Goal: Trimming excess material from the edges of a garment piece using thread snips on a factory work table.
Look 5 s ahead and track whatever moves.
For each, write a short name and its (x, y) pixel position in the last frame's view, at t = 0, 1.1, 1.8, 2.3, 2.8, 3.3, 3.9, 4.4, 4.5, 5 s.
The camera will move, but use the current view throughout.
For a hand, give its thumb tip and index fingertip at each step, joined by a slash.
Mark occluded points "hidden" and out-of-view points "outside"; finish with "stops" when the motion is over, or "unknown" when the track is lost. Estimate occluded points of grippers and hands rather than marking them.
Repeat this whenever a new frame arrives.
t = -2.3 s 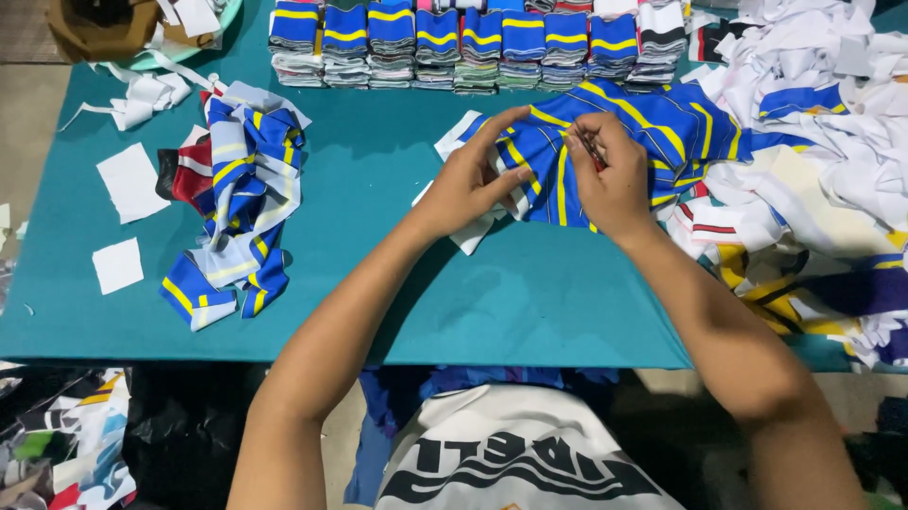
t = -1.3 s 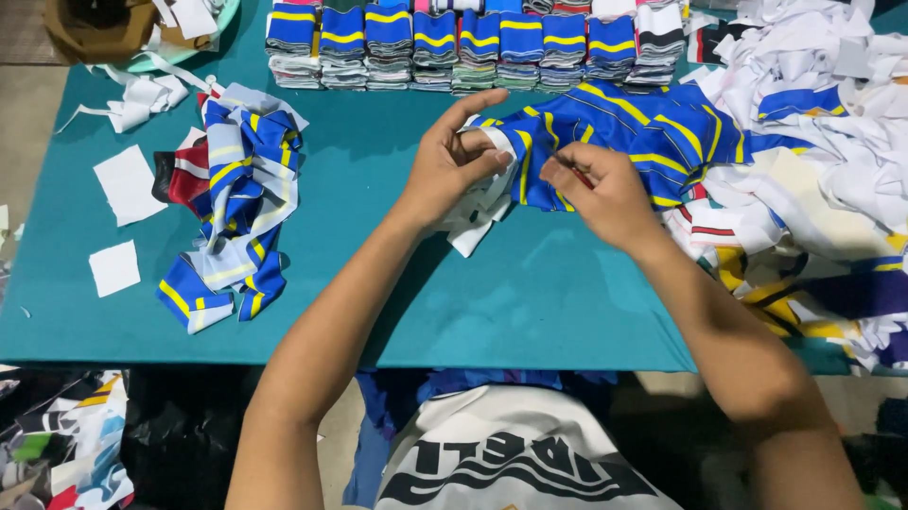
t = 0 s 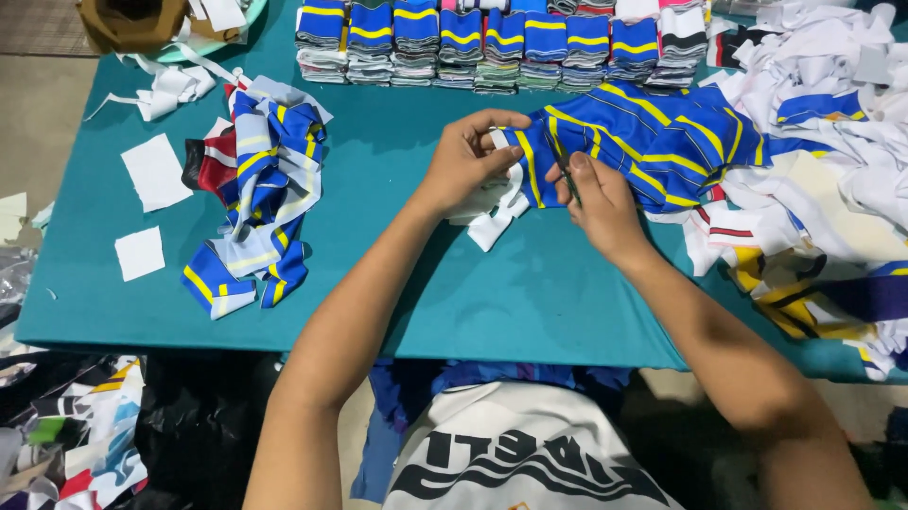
red-handled thread snips: (566, 173) (556, 182) (553, 182) (553, 180) (550, 180) (553, 182) stops
left hand: (518, 154)/(525, 121) (548, 172)/(556, 103) (546, 174)/(556, 113) (548, 174)/(554, 107) (547, 172)/(552, 104) (554, 186)/(563, 110) (552, 191)/(565, 110) (552, 198)/(567, 108) stops
right hand: (576, 154)/(547, 176) (559, 163)/(545, 194) (554, 169)/(548, 195) stops

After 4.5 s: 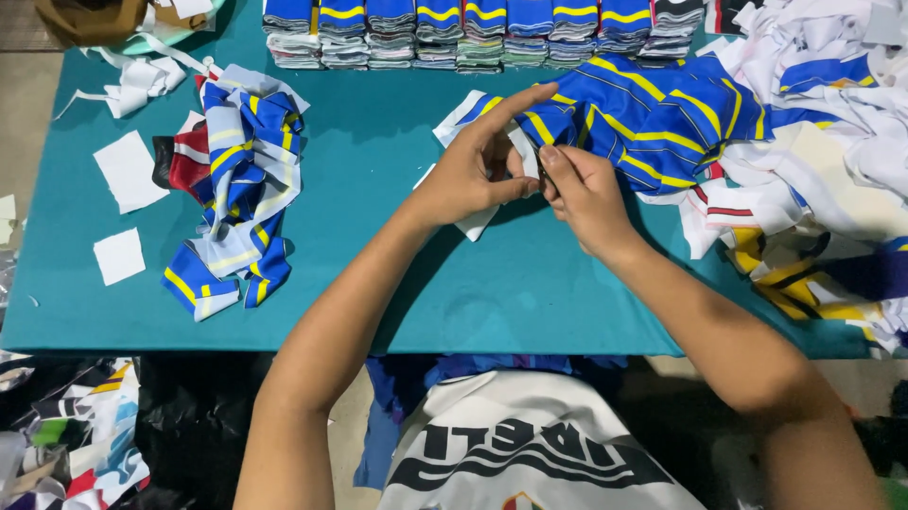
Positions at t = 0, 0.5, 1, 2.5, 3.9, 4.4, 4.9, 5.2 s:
blue fabric piece with yellow stripes: (634, 119) (636, 121) (581, 98) (607, 125) (632, 126) (635, 127) stops
red-handled thread snips: (545, 173) (543, 174) (604, 140) (767, 94) (544, 167) (535, 178) (532, 167) (532, 165)
left hand: (539, 185)/(551, 89) (538, 186)/(552, 90) (459, 91)/(426, 24) (517, 156)/(514, 64) (515, 157)/(527, 88) (516, 166)/(526, 80) (530, 161)/(525, 77) (528, 157)/(523, 74)
right hand: (543, 152)/(544, 185) (540, 157)/(542, 188) (576, 155)/(614, 101) (744, 88)/(762, 58) (549, 142)/(544, 198) (547, 156)/(558, 211) (539, 158)/(532, 184) (539, 159)/(535, 181)

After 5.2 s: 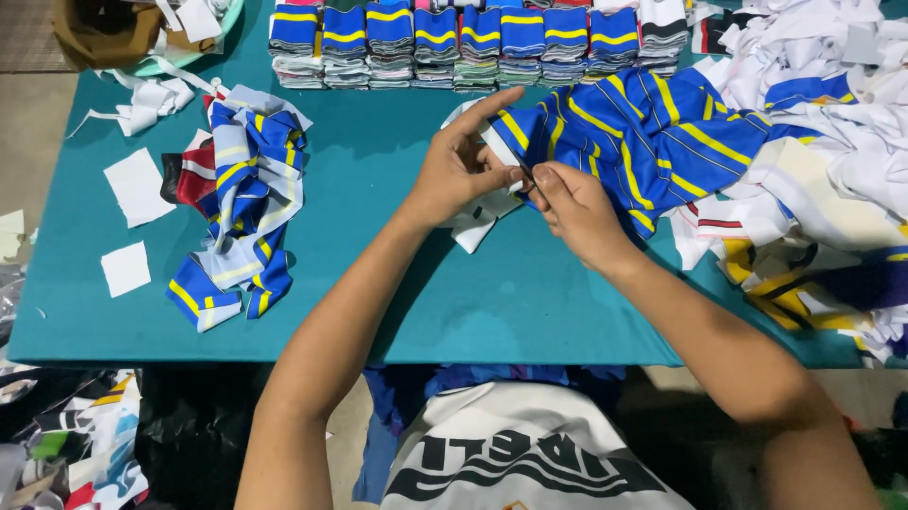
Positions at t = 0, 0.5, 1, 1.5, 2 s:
left hand: (525, 171)/(519, 92) (525, 171)/(520, 91) (522, 171)/(514, 88) (524, 174)/(517, 89) (533, 188)/(528, 95)

